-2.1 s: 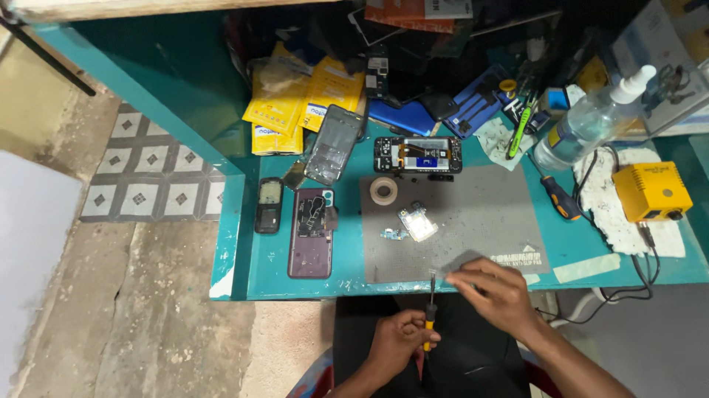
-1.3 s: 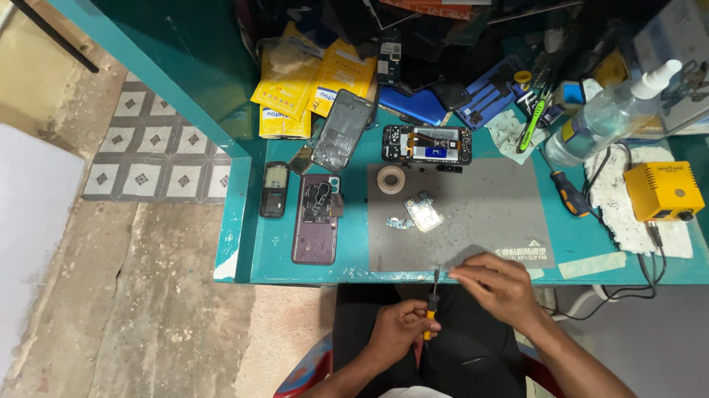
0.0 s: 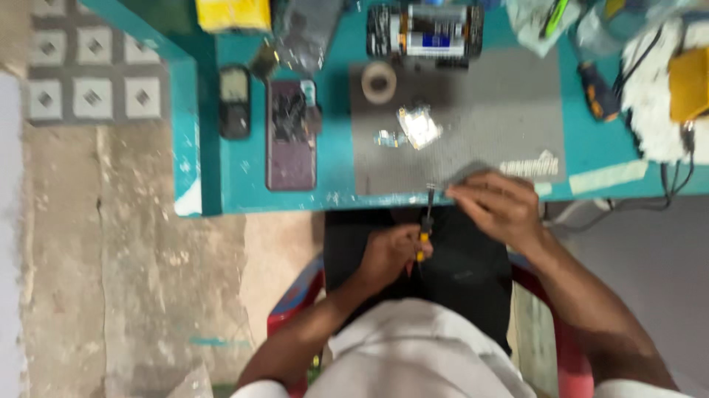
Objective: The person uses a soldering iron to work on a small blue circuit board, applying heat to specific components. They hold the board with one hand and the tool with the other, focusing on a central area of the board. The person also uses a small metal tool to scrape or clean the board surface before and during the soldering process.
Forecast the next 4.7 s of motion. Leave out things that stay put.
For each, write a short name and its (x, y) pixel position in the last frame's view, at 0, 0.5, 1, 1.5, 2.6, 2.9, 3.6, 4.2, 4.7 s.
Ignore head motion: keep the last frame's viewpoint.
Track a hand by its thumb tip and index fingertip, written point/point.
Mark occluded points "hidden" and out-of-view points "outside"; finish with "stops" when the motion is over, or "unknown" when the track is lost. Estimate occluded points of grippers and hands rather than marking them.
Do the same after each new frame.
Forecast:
yellow-handled soldering iron: (427, 224) (423, 225) (418, 232) stops
left hand: (424, 243)/(425, 243) (417, 239)/(427, 230) (413, 242)/(423, 236) (417, 252)/(421, 245) stops
right hand: (455, 194)/(454, 186) (447, 194)/(450, 189) (441, 198)/(444, 191) (454, 184)/(458, 177) (457, 186)/(461, 177) (456, 187)/(460, 178) (455, 187)/(460, 178) (456, 190)/(461, 179) (453, 193)/(458, 182)

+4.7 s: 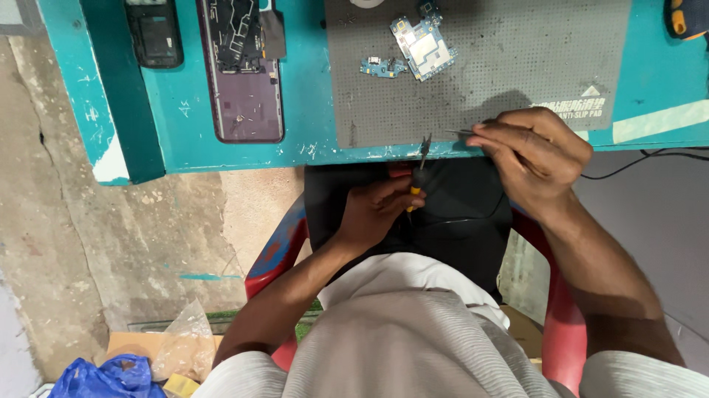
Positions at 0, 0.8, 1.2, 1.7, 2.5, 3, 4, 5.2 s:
small thin metal blade: (468, 132) (481, 129) (472, 122) (471, 126) (460, 119) (461, 121) (459, 133) (455, 131)
right hand: (471, 137)/(481, 127) (498, 119)/(492, 117) (506, 116)/(485, 116) (489, 119)/(483, 119) (484, 122)/(472, 113) (480, 123)/(482, 121) (467, 137)/(475, 131) (462, 134)/(469, 130)

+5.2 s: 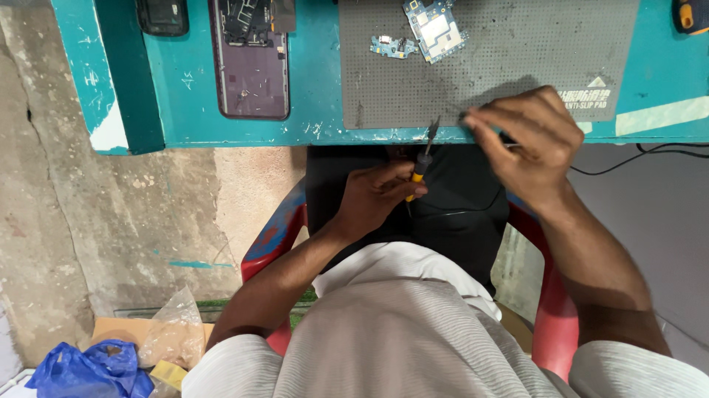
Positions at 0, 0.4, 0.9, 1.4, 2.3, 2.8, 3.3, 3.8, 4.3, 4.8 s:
small thin metal blade: (462, 115) (451, 136) (459, 118) (447, 128) (457, 118) (458, 116) (460, 117) (459, 109) (464, 99) (463, 110)
right hand: (469, 119)/(476, 113) (462, 137)/(468, 136) (467, 120)/(476, 118) (460, 132)/(466, 129) (469, 123)/(472, 119) (470, 121)/(472, 117) (472, 124)/(475, 118) (476, 115)/(476, 113) (480, 107)/(485, 106) (478, 117)/(478, 115)

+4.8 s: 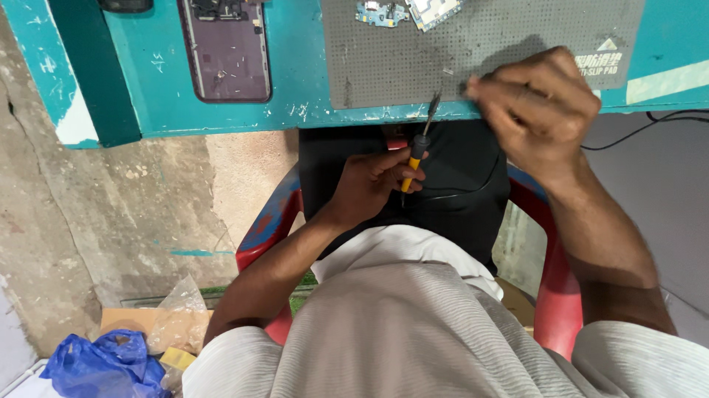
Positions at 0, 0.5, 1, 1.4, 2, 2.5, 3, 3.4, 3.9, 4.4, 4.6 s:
small thin metal blade: (460, 86) (454, 92) (456, 96) (449, 98) (448, 95) (451, 101) (447, 106) (462, 78) (456, 88) (454, 98) (459, 75)
left hand: (405, 168)/(421, 150) (405, 168)/(423, 151) (409, 169)/(418, 155) (413, 173)/(417, 157) (417, 177)/(414, 157) (419, 179)/(410, 158) (421, 185)/(405, 159) (420, 183)/(406, 159) (418, 180)/(407, 157) (413, 175)/(412, 160) (411, 173)/(413, 159)
right hand: (476, 92)/(475, 91) (468, 97)/(473, 95) (466, 98)/(468, 94) (465, 106)/(466, 100) (467, 103)/(468, 98) (465, 105)/(472, 103) (459, 111)/(467, 108) (475, 87)/(480, 86) (475, 98)/(479, 98) (468, 102)/(470, 99) (478, 83)/(480, 83)

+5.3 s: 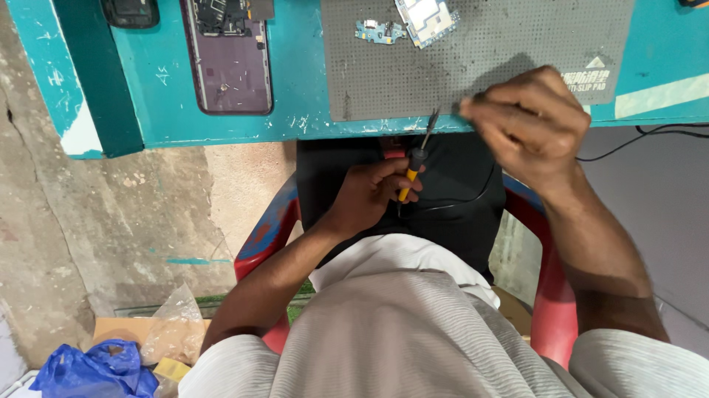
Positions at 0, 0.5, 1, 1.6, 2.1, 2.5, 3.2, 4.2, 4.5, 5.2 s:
yellow-handled soldering iron: (417, 160) (416, 160) (416, 159) (415, 156) (417, 159) (418, 161) (422, 158) (414, 157) (418, 155) (520, 105)
small thin metal blade: (453, 107) (451, 108) (450, 115) (458, 84) (454, 90) (441, 115) (453, 110) (590, 54) (646, 13) (670, 25)
left hand: (403, 176)/(419, 167) (402, 176)/(423, 168) (404, 175)/(416, 167) (404, 172)/(419, 164) (405, 175)/(422, 173) (407, 178)/(422, 173) (420, 184)/(411, 165) (417, 185)/(408, 166) (422, 187)/(414, 167) (427, 117)/(415, 97)
right hand: (469, 112)/(469, 108) (465, 112)/(463, 108) (464, 117)/(463, 113) (475, 97)/(480, 93) (472, 98)/(470, 101) (464, 113)/(463, 112) (468, 111)/(473, 108) (601, 56)/(610, 43) (642, 73)/(638, 52) (504, 146)/(520, 119)

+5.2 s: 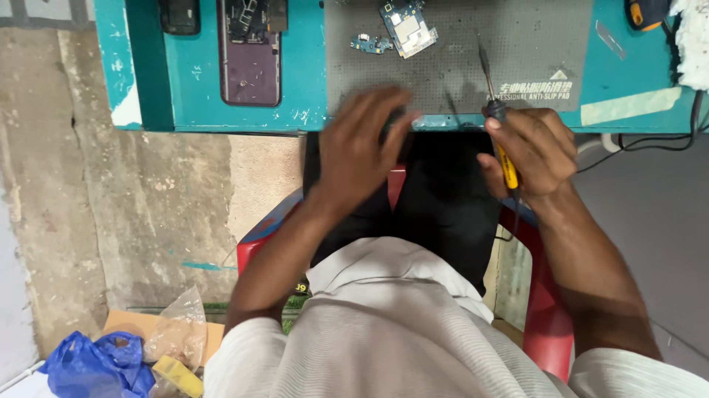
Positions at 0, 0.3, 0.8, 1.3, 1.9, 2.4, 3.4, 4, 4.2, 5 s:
yellow-handled soldering iron: (495, 112) (518, 103) (525, 98) (531, 116) (468, 148) (473, 149) (483, 59) (454, 150) (441, 173) (440, 170)
blue circuit board with silver shields: (408, 29) (427, 44) (422, 46) (448, 81) (424, 117) (408, 94) (424, 125) (391, 114) (392, 111) (383, 107)
left hand: (413, 116)/(403, 97) (414, 53)/(425, 9) (408, 41)/(407, 18) (428, 83)/(425, 61) (411, 129)/(422, 104) (403, 121)/(408, 92) (394, 143)/(423, 133) (370, 114)/(409, 104) (367, 122)/(408, 104) (363, 123)/(405, 103)
right hand: (483, 148)/(495, 123) (510, 130)/(514, 111) (517, 123)/(527, 107) (520, 144)/(543, 131) (477, 162)/(483, 152) (479, 171)/(485, 158) (463, 118)/(483, 94) (466, 209)/(482, 153) (446, 215)/(463, 190) (440, 197)/(455, 189)

